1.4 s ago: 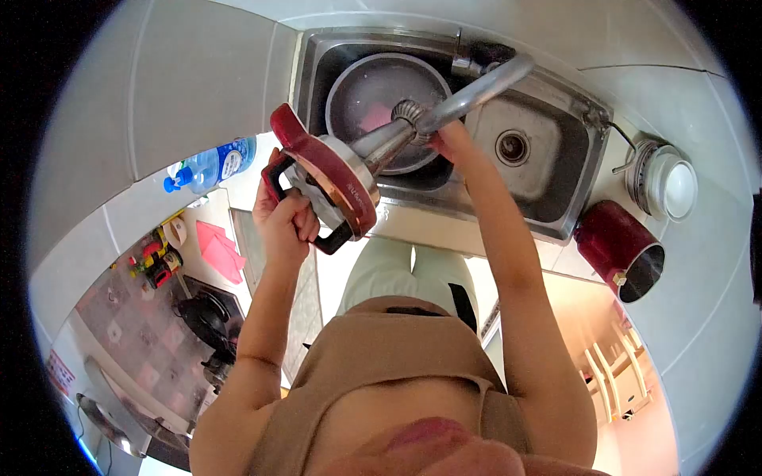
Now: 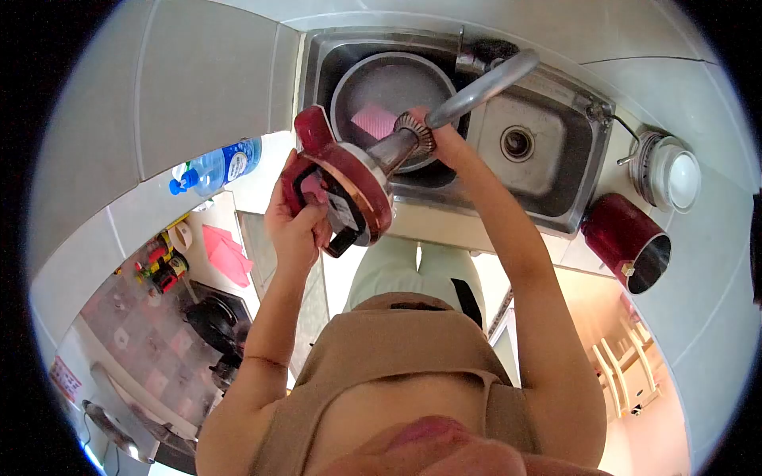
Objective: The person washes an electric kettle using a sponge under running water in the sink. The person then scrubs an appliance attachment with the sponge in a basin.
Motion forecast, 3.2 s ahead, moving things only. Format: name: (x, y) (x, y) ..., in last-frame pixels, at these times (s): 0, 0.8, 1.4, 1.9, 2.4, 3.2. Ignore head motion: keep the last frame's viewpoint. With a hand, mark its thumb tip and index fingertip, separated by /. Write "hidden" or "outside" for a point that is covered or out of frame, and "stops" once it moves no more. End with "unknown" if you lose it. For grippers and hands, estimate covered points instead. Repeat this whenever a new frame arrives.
red and steel blender head attachment: (349, 182) (315, 196) (316, 191) (342, 200) (378, 224) (499, 274)
pink sponge cloth: (374, 119) (374, 119) (416, 117) (527, 110) (629, 122) (629, 122)
left hand: (320, 207)/(297, 157) (290, 229)/(267, 181) (289, 218)/(275, 167) (315, 221)/(303, 166) (352, 243)/(339, 185) (494, 268)/(494, 234)
right hand: (417, 106)/(406, 119) (374, 122)/(378, 96) (413, 115)/(424, 99) (529, 156)/(526, 157) (616, 120)/(627, 124) (550, 233)/(560, 218)

